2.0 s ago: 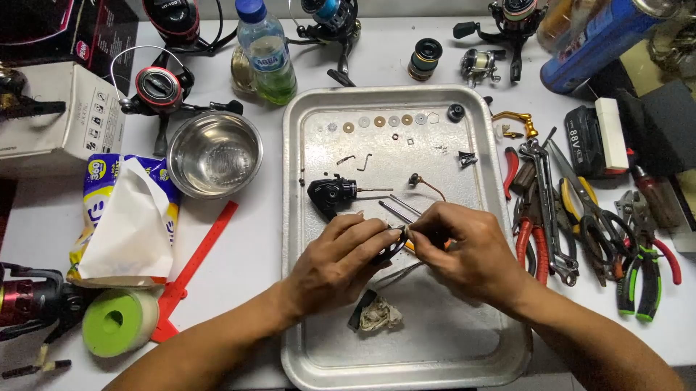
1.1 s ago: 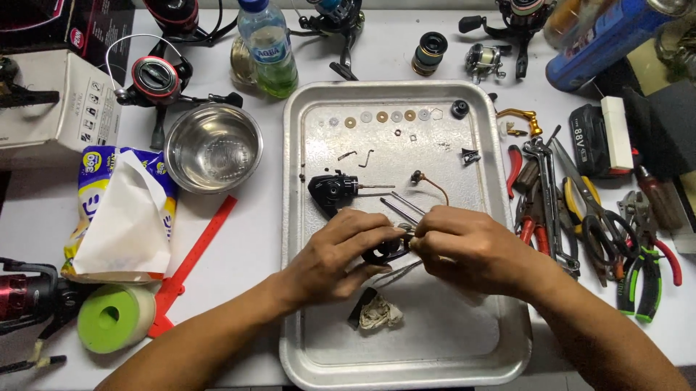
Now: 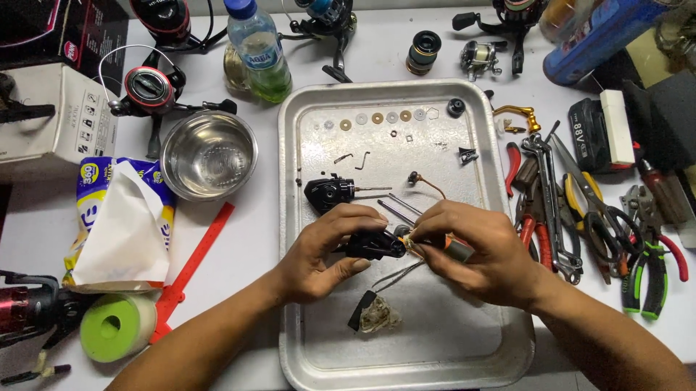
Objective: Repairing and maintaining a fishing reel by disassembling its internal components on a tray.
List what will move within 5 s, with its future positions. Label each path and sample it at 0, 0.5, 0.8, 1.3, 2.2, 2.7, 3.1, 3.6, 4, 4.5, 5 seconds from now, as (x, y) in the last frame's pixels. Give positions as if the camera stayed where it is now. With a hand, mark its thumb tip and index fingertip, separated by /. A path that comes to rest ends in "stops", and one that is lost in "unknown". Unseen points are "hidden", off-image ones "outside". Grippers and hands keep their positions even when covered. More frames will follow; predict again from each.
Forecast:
black reel rotor: (374, 244) (378, 250) (375, 246) (377, 241) (365, 256) (363, 250) (366, 258) (366, 269) (367, 276) (368, 275) (364, 280)
small stained tissue scrap: (408, 243) (407, 240) (400, 229) (405, 225) (387, 256) (389, 254) (384, 250) (383, 256) (382, 260) (378, 265) (379, 265)
left hand: (367, 259)/(380, 223) (383, 271)/(390, 232) (386, 258)/(391, 229) (387, 256)/(392, 227) (374, 239)/(385, 241) (384, 269)/(375, 234) (389, 272)/(399, 241) (389, 284)/(399, 256) (397, 294)/(390, 278) (394, 285)/(369, 289) (388, 291)/(369, 304)
right hand: (416, 243)/(410, 238) (410, 247)/(409, 248) (404, 231)/(407, 232) (410, 225)/(412, 226) (395, 268)/(390, 261) (392, 264)/(393, 253) (391, 266)/(388, 252) (392, 255)/(383, 254) (392, 259)/(385, 252) (390, 256)/(382, 262) (389, 277)/(381, 276)

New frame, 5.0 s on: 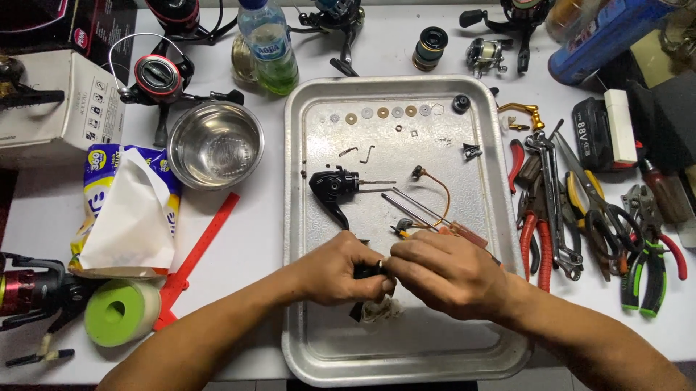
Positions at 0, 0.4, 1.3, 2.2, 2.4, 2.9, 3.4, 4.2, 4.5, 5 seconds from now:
small stained tissue scrap: (384, 256) (384, 256) (386, 257) (387, 259) (384, 276) (386, 266) (388, 257) (415, 223) (390, 264) (389, 262)
left hand: (392, 283)/(373, 295) (393, 274)/(373, 277) (393, 274)/(373, 273) (393, 281)/(375, 281) (383, 302)/(379, 312) (393, 293)/(380, 301) (397, 282)/(377, 281) (385, 294)/(410, 276) (391, 292)/(390, 293) (389, 289)/(381, 297)
right hand: (395, 267)/(387, 266) (393, 256)/(391, 254) (393, 257)/(394, 252) (393, 261)/(399, 261) (396, 292)/(390, 279) (398, 273)/(391, 274) (396, 264)/(402, 267) (420, 220)/(419, 213) (392, 260)/(392, 260) (391, 265)/(388, 261)

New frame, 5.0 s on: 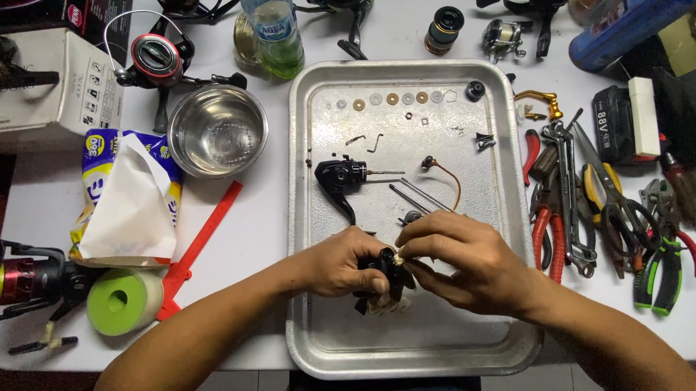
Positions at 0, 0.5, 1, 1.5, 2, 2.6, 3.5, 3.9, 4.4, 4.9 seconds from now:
black reel rotor: (385, 272) (384, 277) (379, 276) (374, 262) (365, 287) (373, 244) (383, 235) stops
small stained tissue scrap: (398, 258) hidden hidden hidden (393, 268) (406, 233) (422, 226) (413, 231) (418, 218) (415, 217)
left hand: (398, 286)/(389, 293) (390, 268)/(390, 291) (393, 271)/(385, 291) (404, 282)/(385, 278) (404, 250)/(369, 307) (399, 285)/(397, 210) (397, 264)/(402, 213) (400, 257)/(402, 209) stops
right hand: (400, 261)/(398, 258) (408, 254)/(399, 256) (405, 257)/(396, 262) (400, 257)/(393, 263) (402, 264)/(392, 266) (413, 236)/(412, 231) (434, 232)/(425, 239) (411, 240)/(412, 224) (426, 216)/(422, 211) (427, 222)/(416, 206)

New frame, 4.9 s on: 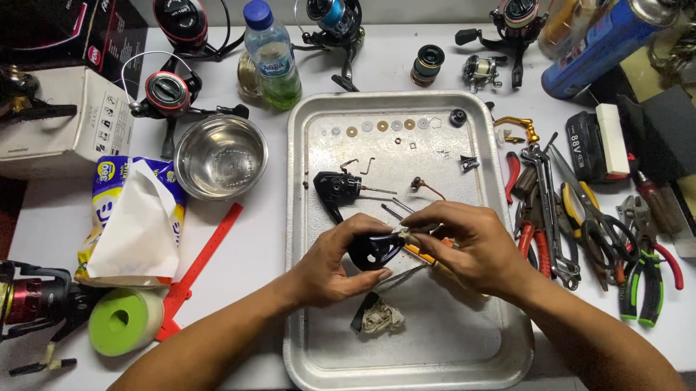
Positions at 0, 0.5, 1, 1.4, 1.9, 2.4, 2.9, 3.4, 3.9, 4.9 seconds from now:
black reel rotor: (373, 250) (374, 263) (370, 264) (377, 272) (371, 267) (362, 264) (361, 257) (369, 266) (365, 257) (365, 276)
small stained tissue scrap: (403, 234) (402, 259) (397, 269) (399, 252) (397, 252) (391, 271) (399, 256) (396, 253) (393, 250) (388, 283)
left hand: (388, 272)/(391, 229) (384, 287)/(396, 250) (387, 287)/(394, 255) (396, 280)/(394, 248) (385, 278)/(388, 246) (375, 285)/(381, 264) (379, 262)/(386, 261) (387, 282)/(384, 253) (385, 275)/(381, 245) (376, 301)/(381, 276)
right hand: (415, 238)/(405, 223) (415, 258)/(406, 261) (411, 262)/(406, 269) (400, 252)/(412, 253) (398, 254)/(400, 254) (397, 278)/(394, 269) (399, 252)/(407, 254) (403, 255)/(402, 266) (404, 249)/(399, 253) (399, 296)/(392, 287)

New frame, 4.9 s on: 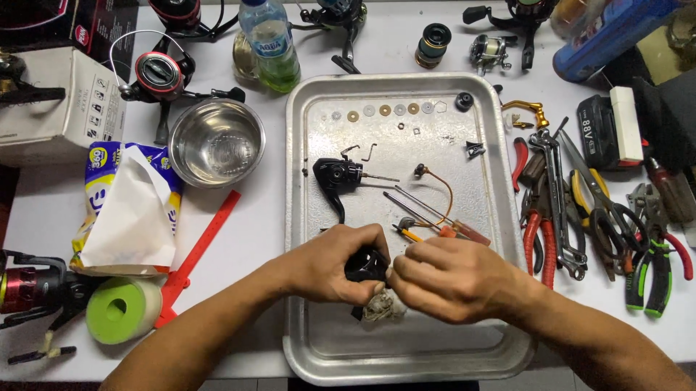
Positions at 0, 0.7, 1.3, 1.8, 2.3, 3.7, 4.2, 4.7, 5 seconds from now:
black reel rotor: (367, 265) (363, 283) (374, 252) (363, 210) (361, 214) (383, 222) (382, 218) (374, 215) (375, 211)
small stained tissue scrap: (390, 273) (387, 283) (389, 253) (424, 225) (417, 213) (411, 214) (406, 224) (383, 242) (383, 242)
left hand: (378, 291)/(383, 266) (381, 286)/(376, 287) (380, 230)/(381, 245) (370, 228)/(367, 196) (340, 201)/(367, 191) (371, 214)/(384, 190) (378, 222)/(382, 188) (375, 221)/(376, 188) (371, 220)/(367, 183)
right hand: (401, 286)/(394, 277) (390, 306)/(395, 296) (398, 258)/(397, 257) (414, 217)/(410, 215) (411, 208)/(407, 202) (415, 213)/(406, 203) (406, 225)/(400, 219) (397, 241)/(394, 238) (425, 197)/(423, 189)

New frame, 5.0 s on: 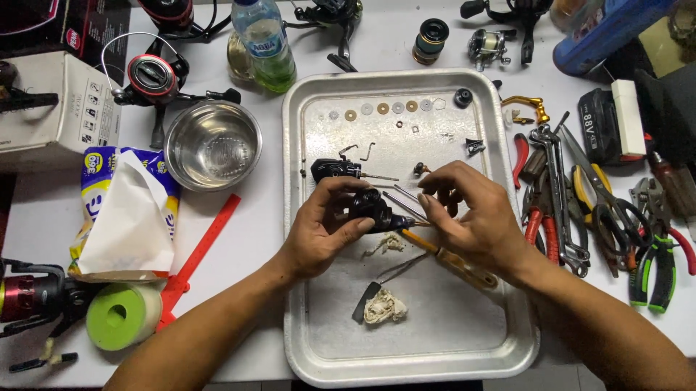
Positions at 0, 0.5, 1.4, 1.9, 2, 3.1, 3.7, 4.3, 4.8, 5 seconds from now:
black reel rotor: (373, 212) (368, 210) (381, 225) stops
small stained tissue scrap: (386, 244) (386, 244) (393, 222) (392, 228) (390, 232) stops
left hand: (369, 221)/(365, 183) (365, 219)/(360, 181) (378, 228)/(382, 192) stops
right hand: (424, 197)/(421, 188) (400, 234)/(403, 233) (400, 234)/(391, 231) (401, 233)/(390, 233) (402, 236)/(390, 232) (396, 236)/(388, 242) (399, 237)/(395, 239) (400, 237)/(394, 242) (398, 240)/(390, 244) (396, 240)/(388, 237)

